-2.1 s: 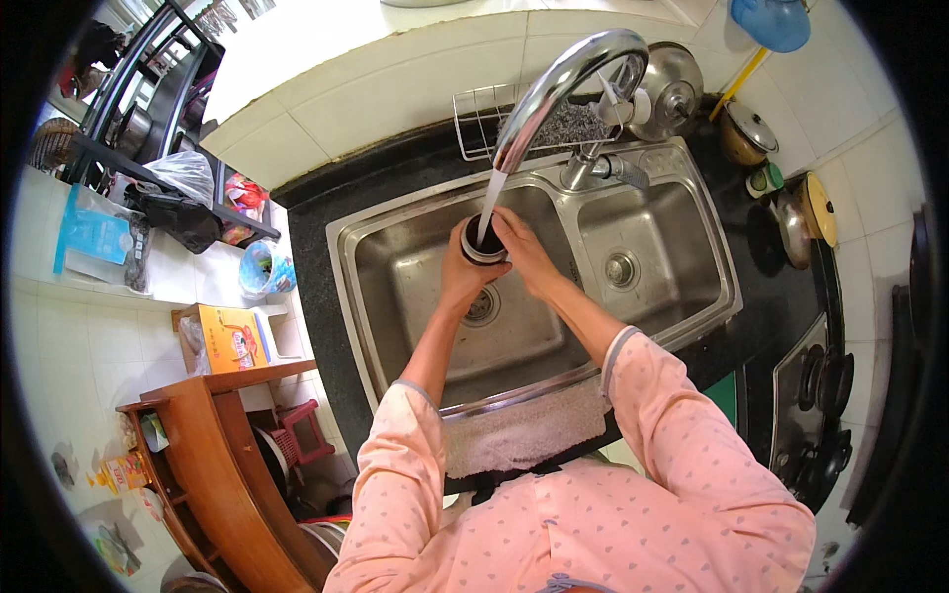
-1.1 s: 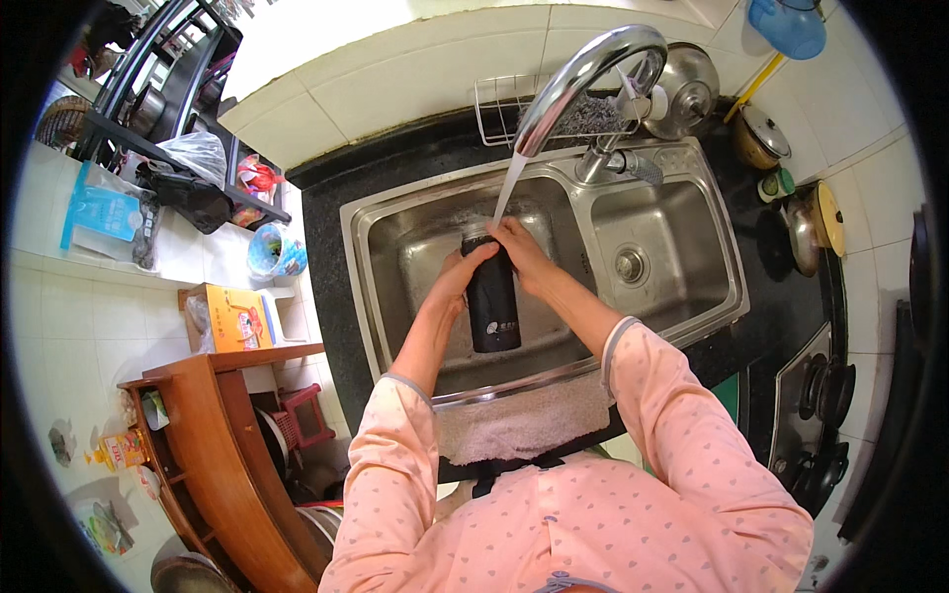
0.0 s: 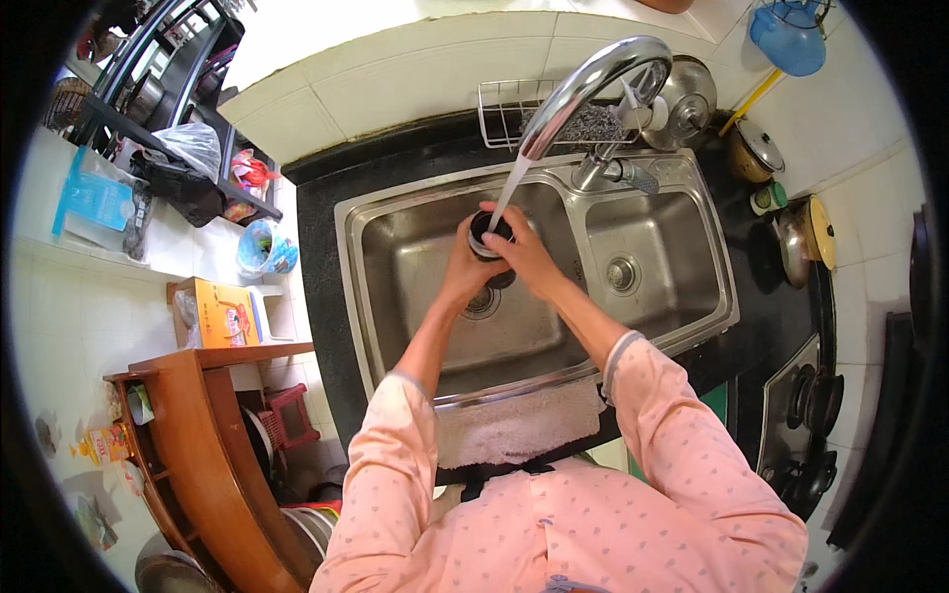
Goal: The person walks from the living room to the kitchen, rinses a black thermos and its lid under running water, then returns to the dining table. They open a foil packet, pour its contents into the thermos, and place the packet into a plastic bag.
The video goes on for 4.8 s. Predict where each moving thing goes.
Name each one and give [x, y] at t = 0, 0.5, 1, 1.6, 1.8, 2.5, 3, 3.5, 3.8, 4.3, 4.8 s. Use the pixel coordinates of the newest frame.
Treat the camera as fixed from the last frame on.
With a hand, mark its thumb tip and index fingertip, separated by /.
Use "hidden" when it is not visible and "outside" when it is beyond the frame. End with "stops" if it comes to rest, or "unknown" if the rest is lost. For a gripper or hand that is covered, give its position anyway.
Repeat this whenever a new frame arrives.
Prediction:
black thermos: [492, 249] [509, 301] [487, 316] [454, 301] [445, 280] [493, 263] [495, 306] [475, 300] [463, 298] [475, 263] [460, 256]
left hand: [514, 262]/[487, 218] [499, 244]/[508, 248] [494, 262]/[495, 270] [483, 283]/[475, 247] [495, 276]/[479, 227] [509, 252]/[481, 221] [481, 251]/[507, 264] [502, 265]/[471, 237] [495, 275]/[478, 245] [487, 282]/[464, 235] [500, 265]/[490, 217]
right hand: [489, 234]/[485, 205] [491, 228]/[491, 230] [471, 244]/[482, 258] [468, 238]/[477, 259] [483, 222]/[482, 237] [490, 215]/[476, 204] [504, 242]/[496, 235] [472, 223]/[480, 241] [477, 226]/[477, 242] [500, 210]/[502, 228] [502, 236]/[500, 235]

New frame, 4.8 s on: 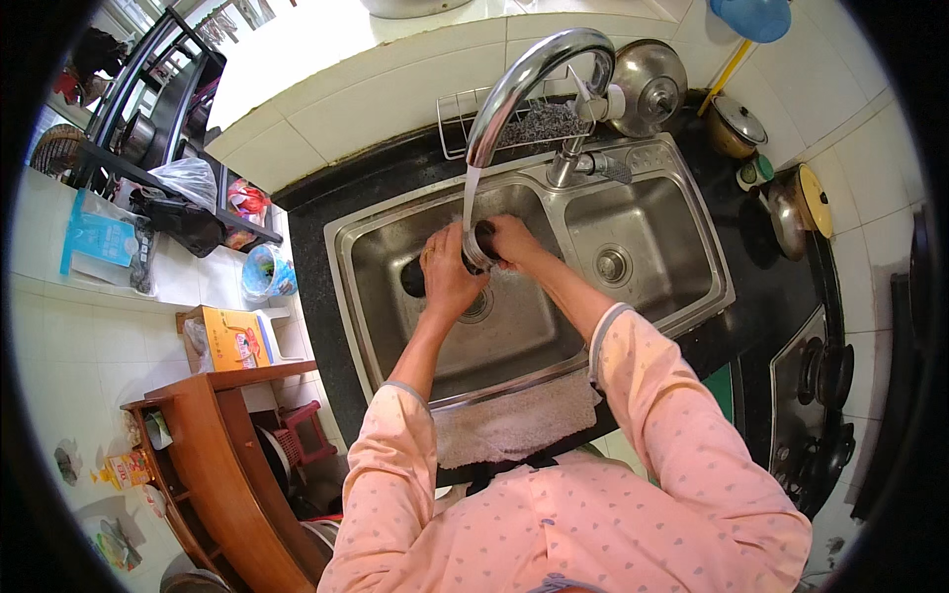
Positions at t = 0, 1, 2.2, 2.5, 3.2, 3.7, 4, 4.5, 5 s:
black thermos: [443, 264] [439, 258] [468, 360] [408, 368] [290, 324] stops
small round metal tea strainer: hidden hidden [517, 269] [470, 247] [480, 250] [473, 250] [476, 246] [476, 244] [454, 238]
left hand: [483, 268]/[466, 224] [477, 276]/[464, 230] [433, 315]/[459, 319] [357, 338]/[367, 332] [303, 318]/[260, 323] [373, 322]/[329, 304] [478, 245]/[476, 230] [463, 228]/[475, 239] [450, 234]/[448, 228]
right hand: [483, 240]/[481, 240] [459, 266]/[469, 274] [533, 258]/[510, 250] [467, 236]/[460, 237] [481, 231]/[475, 230] [478, 239]/[467, 228] [487, 232]/[472, 224] [473, 238]/[474, 223] [452, 247]/[447, 225]

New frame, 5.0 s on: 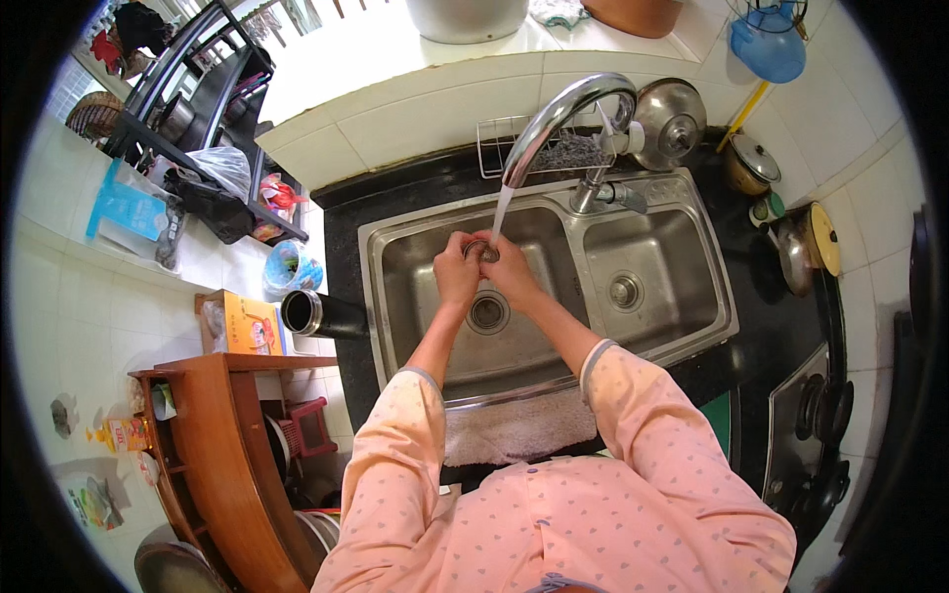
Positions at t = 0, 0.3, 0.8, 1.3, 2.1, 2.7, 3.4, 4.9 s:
small round metal tea strainer: [480, 251] [500, 255] [491, 257] [506, 242] [497, 246] [486, 240] [484, 260] [480, 310]
left hand: [477, 247]/[475, 241] [490, 244]/[490, 230] [485, 255]/[489, 243] [492, 242]/[497, 233] [488, 231]/[488, 221] [497, 245]/[489, 221] [485, 270]/[482, 254] [348, 319]/[297, 299]
right hand: [478, 259]/[475, 238] [496, 244]/[493, 243] [489, 245]/[488, 241] [507, 248]/[504, 229] [500, 228]/[494, 234] [503, 231]/[494, 233] [610, 203]/[628, 187] [468, 326]/[482, 292]

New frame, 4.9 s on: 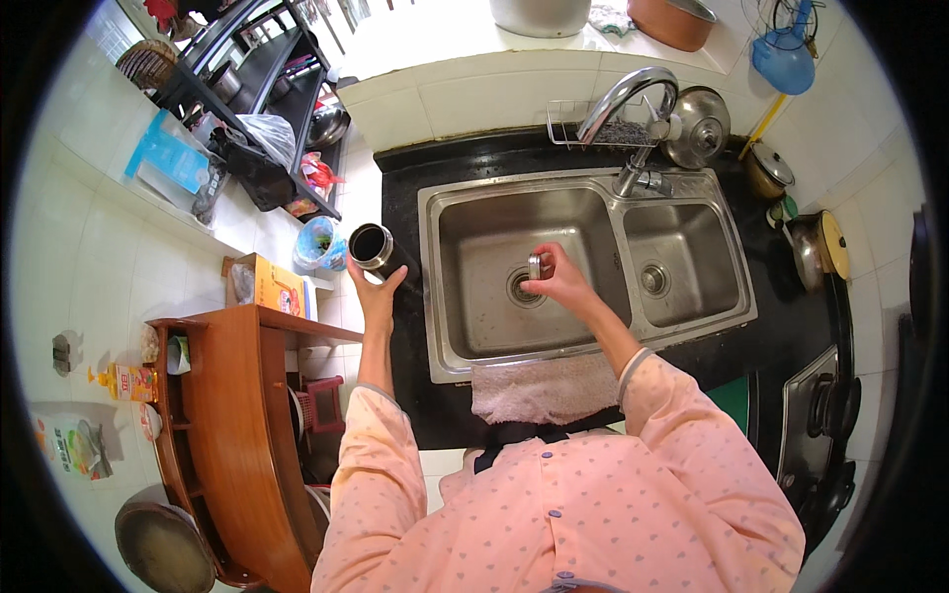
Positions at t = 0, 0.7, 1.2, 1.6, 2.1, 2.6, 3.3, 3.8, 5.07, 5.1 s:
black thermos: [381, 255] [451, 215] [493, 221] [524, 225] [505, 229] [488, 234] [497, 237] [513, 262] [470, 225] [470, 225]
small round metal tea strainer: [534, 268] [551, 277] [566, 281] [558, 283] [560, 289] [571, 259] [566, 241] [573, 227] [566, 253] [578, 252]
left hand: [405, 269]/[354, 246] [473, 230]/[491, 211] [506, 234]/[524, 217] [525, 238]/[556, 224] [505, 241]/[543, 221] [494, 242]/[528, 215] [505, 253]/[510, 209] [529, 272]/[514, 230] [486, 238]/[508, 218] [487, 238]/[508, 219]
right hand: [523, 281]/[535, 254] [539, 283]/[544, 263] [551, 287]/[567, 262] [548, 295]/[567, 243] [554, 289]/[567, 230] [555, 273]/[576, 214] [556, 269]/[555, 207] [565, 252]/[572, 183] [579, 258]/[571, 228] [581, 260]/[574, 231]

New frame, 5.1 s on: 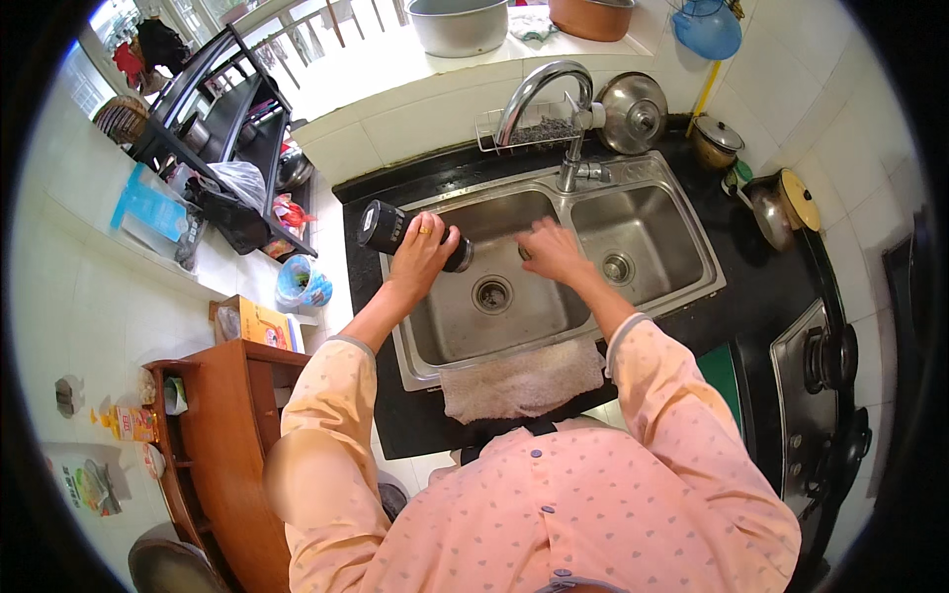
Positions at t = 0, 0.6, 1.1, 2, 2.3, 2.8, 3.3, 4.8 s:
black thermos: [415, 237] [448, 255] [402, 239] [413, 247] [428, 246] [418, 261] [416, 255] [508, 282]
small round metal tea strainer: [525, 249] [505, 215] [500, 221] [502, 223] [510, 225] [507, 235] [511, 235] [612, 298]
left hand: [436, 248]/[452, 228] [465, 272]/[444, 229] [422, 246]/[438, 223] [422, 256]/[445, 229] [446, 249]/[433, 215] [426, 270]/[450, 240] [425, 264]/[451, 236] [507, 309]/[518, 249]
right hand: [529, 257]/[518, 230] [502, 229]/[496, 200] [498, 245]/[486, 213] [502, 239]/[491, 207] [502, 244]/[494, 215] [504, 251]/[500, 223] [502, 241]/[492, 216] [603, 302]/[607, 280]

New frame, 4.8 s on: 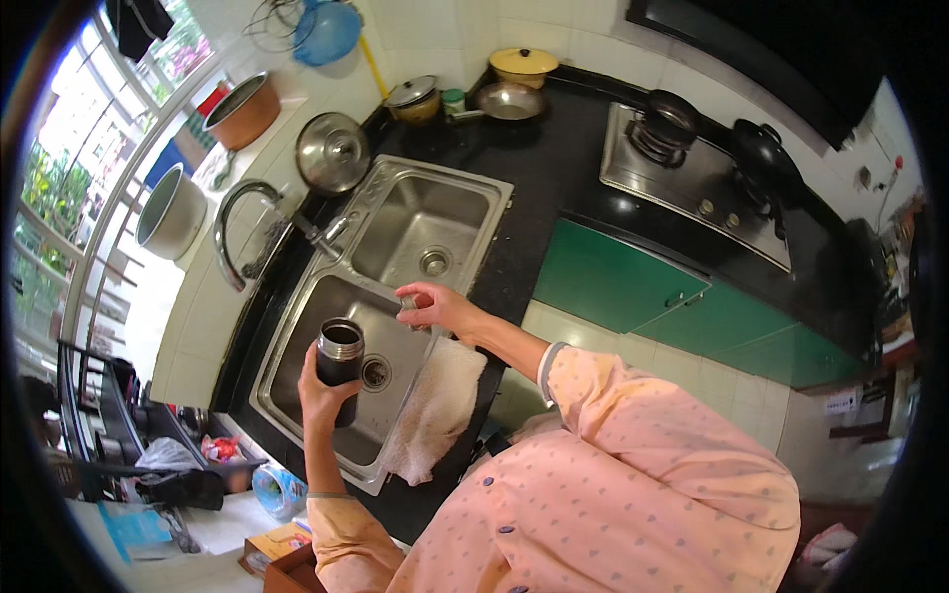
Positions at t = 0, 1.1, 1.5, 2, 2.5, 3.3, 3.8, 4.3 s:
black thermos: [340, 368] [818, 342] [852, 374] [873, 411] [891, 409] hidden hidden hidden
small round metal tea strainer: [408, 305] [848, 338] [873, 379] [889, 415] hidden hidden hidden hidden
left hand: [357, 385]/[324, 341] [815, 363]/[823, 331] [848, 386]/[856, 369] [870, 421]/[875, 410] [889, 416]/[893, 408] unknown
right hand: [400, 317]/[395, 297] [852, 346]/[850, 329] [873, 381]/[875, 379] [888, 415]/[890, 413] unknown

